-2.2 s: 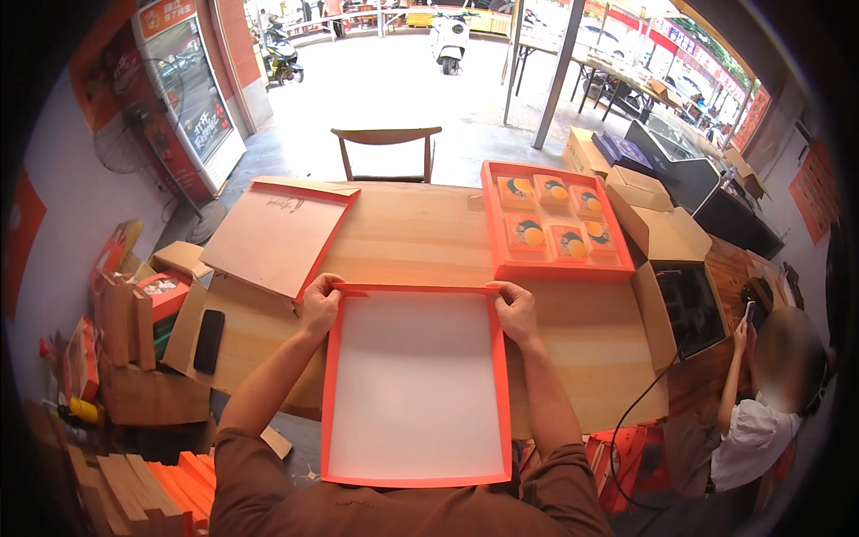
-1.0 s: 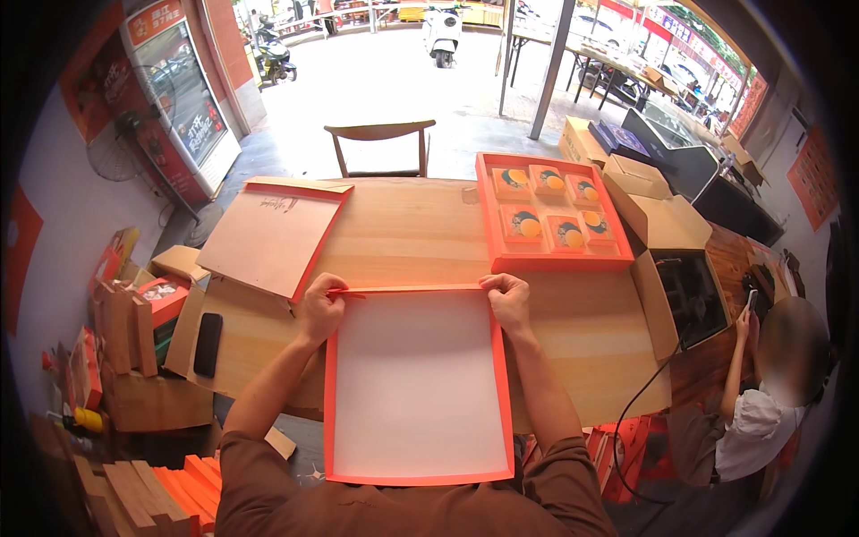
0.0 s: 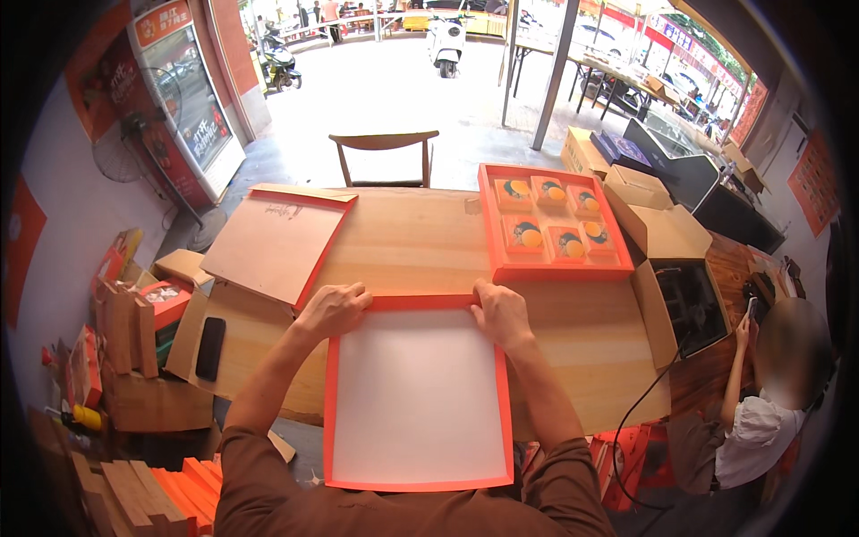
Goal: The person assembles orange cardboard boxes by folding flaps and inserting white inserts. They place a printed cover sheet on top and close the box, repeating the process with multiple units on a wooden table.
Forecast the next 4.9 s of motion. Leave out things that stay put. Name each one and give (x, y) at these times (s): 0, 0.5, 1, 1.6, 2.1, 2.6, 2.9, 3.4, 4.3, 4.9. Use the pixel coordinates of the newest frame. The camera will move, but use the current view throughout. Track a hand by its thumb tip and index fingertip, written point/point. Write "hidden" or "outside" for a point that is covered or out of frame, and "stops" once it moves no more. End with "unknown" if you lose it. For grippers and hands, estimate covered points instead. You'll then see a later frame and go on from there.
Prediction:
orange box lid with printed picture and white interior: (417, 392) (419, 390) (419, 390) (416, 389) (415, 393) (405, 383) (412, 380) (386, 374) (395, 402) (402, 398)
left hand: (364, 307)/(358, 306) (352, 300)/(354, 300) (349, 302)/(350, 301) (344, 298)/(343, 299) (334, 302)/(334, 289) (344, 295)/(346, 271) (346, 323)/(343, 280) (343, 309)/(347, 301) (419, 310)/(428, 300) (446, 306)/(452, 299)
right hand: (474, 304)/(481, 302) (486, 300)/(481, 301) (486, 299)/(482, 303) (477, 297)/(476, 299) (479, 299)/(476, 301) (480, 307)/(480, 303) (504, 310)/(504, 307) (484, 353)/(493, 352) (455, 306)/(460, 300) (463, 299)/(465, 305)

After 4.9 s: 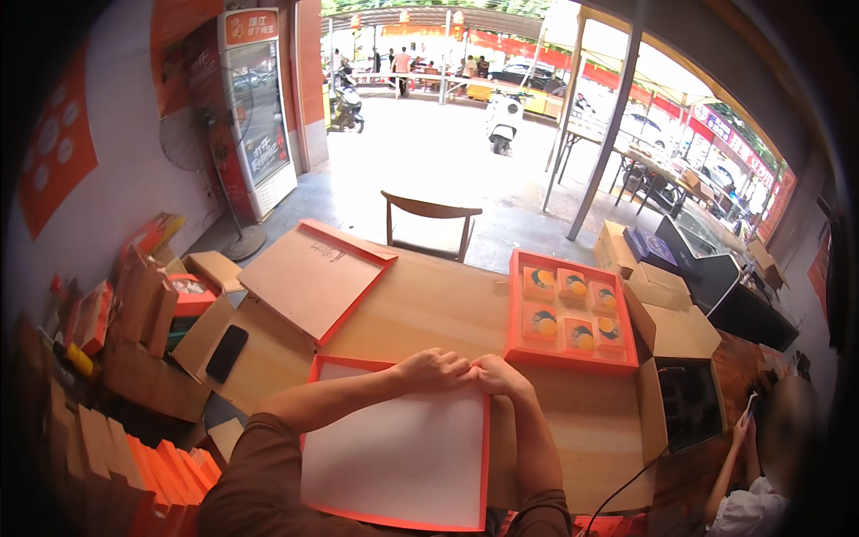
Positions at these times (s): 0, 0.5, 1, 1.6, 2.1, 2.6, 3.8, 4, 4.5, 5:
orange box lid with printed picture and white interior: (396, 447) (389, 447) (387, 446) (399, 427) (390, 402) (383, 392) (380, 393) (382, 399) (422, 403) (423, 412)
left hand: (456, 373)/(462, 369) (459, 376)/(458, 375) (453, 369)/(458, 361) (440, 392)/(442, 384) (456, 351)/(454, 356) (473, 349)/(476, 353) (473, 364)/(480, 372) (470, 381)/(469, 375) (329, 383)/(321, 351) (328, 404)/(330, 390)
right hand: (472, 371)/(473, 377) (466, 372)/(469, 383) (467, 368)/(462, 371) (488, 357)/(482, 361) (490, 346)/(487, 356) (494, 348)/(481, 349) (488, 361)/(480, 353) (489, 362)/(483, 355) (523, 350)/(512, 346) (532, 356)/(515, 346)

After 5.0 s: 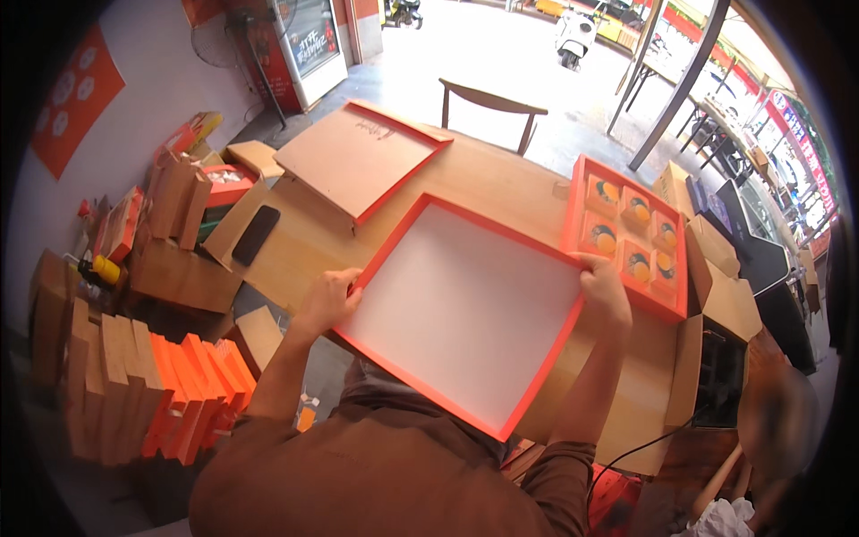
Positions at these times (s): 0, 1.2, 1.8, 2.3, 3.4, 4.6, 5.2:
orange box lid with printed picture and white interior: (460, 310) (437, 254) (340, 134) (457, 153) (529, 242) (547, 247) (545, 248)
orange box tray with six mooncake packs: (628, 236) (630, 239) (549, 254) (531, 258) (539, 267) (550, 266) (543, 262)
left hand: (358, 290)/(363, 275) (330, 303)/(329, 256) (284, 242)/(257, 213) (353, 233)/(346, 202) (426, 240)/(426, 213) (449, 240)/(451, 206) (446, 245)/(443, 213)
right hand: (587, 272)/(570, 256) (589, 248)/(590, 248) (458, 303)/(465, 272) (606, 318)/(633, 304) (601, 309)/(601, 294) (589, 333)/(605, 302) (590, 333)/(602, 300)

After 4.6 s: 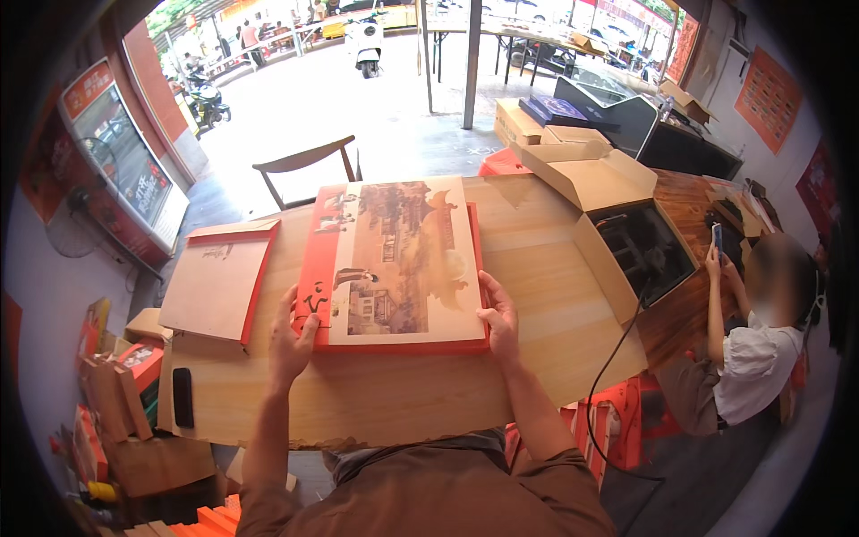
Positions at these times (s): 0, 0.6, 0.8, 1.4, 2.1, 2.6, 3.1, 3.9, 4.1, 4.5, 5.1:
orange box lid with printed picture and white interior: (393, 264) (392, 266) (381, 257) (314, 291) (337, 299) (365, 315) (364, 325) (352, 322) (363, 326) (378, 310) (398, 337)
orange box tray with six mooncake packs: (407, 278) (400, 278) (398, 278) (392, 302) (383, 342) (379, 345) hidden hidden hidden hidden hidden
left hand: (313, 314)/(298, 285) (312, 320)/(296, 294) (296, 326)/(279, 298) (264, 376)/(265, 352) (303, 389)/(285, 364) (311, 413)/(288, 378) (326, 436)/(298, 394) (330, 439)/(294, 394) (302, 409)/(277, 372) (285, 270)/(289, 248) (306, 276)/(311, 248)
right hand: (481, 307)/(480, 270) (482, 306)/(476, 270) (485, 305)/(477, 272) (473, 286)/(494, 255) (490, 297)/(485, 277) (465, 361)/(484, 315) (481, 327)/(478, 309) (470, 341)/(471, 309) (480, 347)/(484, 311) (459, 248)/(458, 233) (461, 245)/(453, 222)

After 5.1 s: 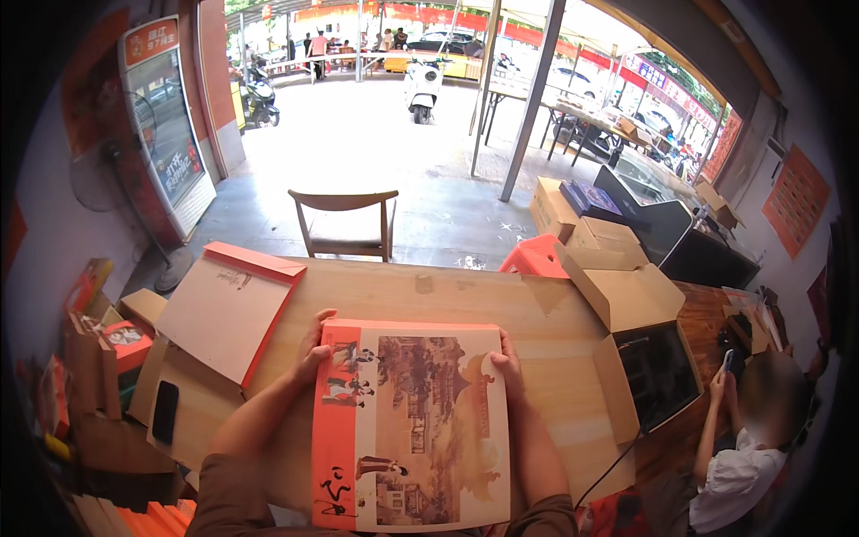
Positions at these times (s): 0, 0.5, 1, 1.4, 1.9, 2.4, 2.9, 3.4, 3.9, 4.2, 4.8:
orange box lid with printed picture and white interior: (412, 430) (407, 432) (405, 429) (402, 427) (400, 429) (401, 430) (406, 424) (407, 431) (448, 371) (451, 361) (456, 350)
left hand: (329, 347)/(338, 314) (328, 336)/(335, 335) (330, 333)/(339, 336) (331, 332)/(338, 334) (325, 328)/(325, 335) (321, 330)/(321, 337) (322, 326)/(327, 333) (326, 326)/(332, 336) (339, 337)/(340, 347) (353, 367)/(354, 360) (373, 361)/(373, 370)
right hand: (495, 353)/(490, 324) (499, 343)/(491, 344) (494, 346)/(484, 347) (489, 346)/(480, 349) (478, 353)/(473, 345) (468, 357)/(470, 346) (462, 469)/(475, 411) (467, 518)/(483, 492) (501, 444)/(520, 415) (510, 420)/(528, 389) (506, 414)/(530, 378)

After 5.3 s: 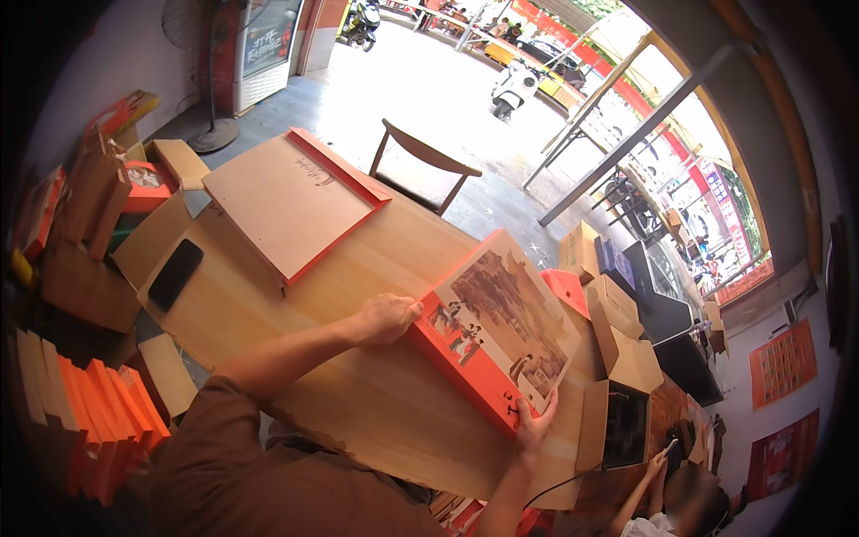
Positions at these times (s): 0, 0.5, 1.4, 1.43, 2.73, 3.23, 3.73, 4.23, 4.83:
orange box lid with printed picture and white interior: (497, 329) (492, 316) (499, 337) (499, 337) (495, 340) (509, 346) (529, 342) stops
orange box tray with six mooncake packs: hidden hidden hidden hidden hidden (496, 380) (512, 379) stops
left hand: (420, 305)/(408, 319) (428, 368)/(402, 396) (427, 287)/(406, 301) (427, 291)/(406, 304) (415, 335)/(415, 308) (405, 306)/(418, 295) (422, 341)/(442, 305) (461, 397)/(487, 338) (467, 403)/(495, 353)
right hand: (521, 397)/(549, 386) (518, 363)/(526, 357) (495, 424)/(518, 416) (498, 426)/(520, 418) (521, 435)/(539, 417) (493, 437)/(520, 427) (471, 422)/(529, 384) (481, 394)/(508, 393) (457, 410)/(493, 410)

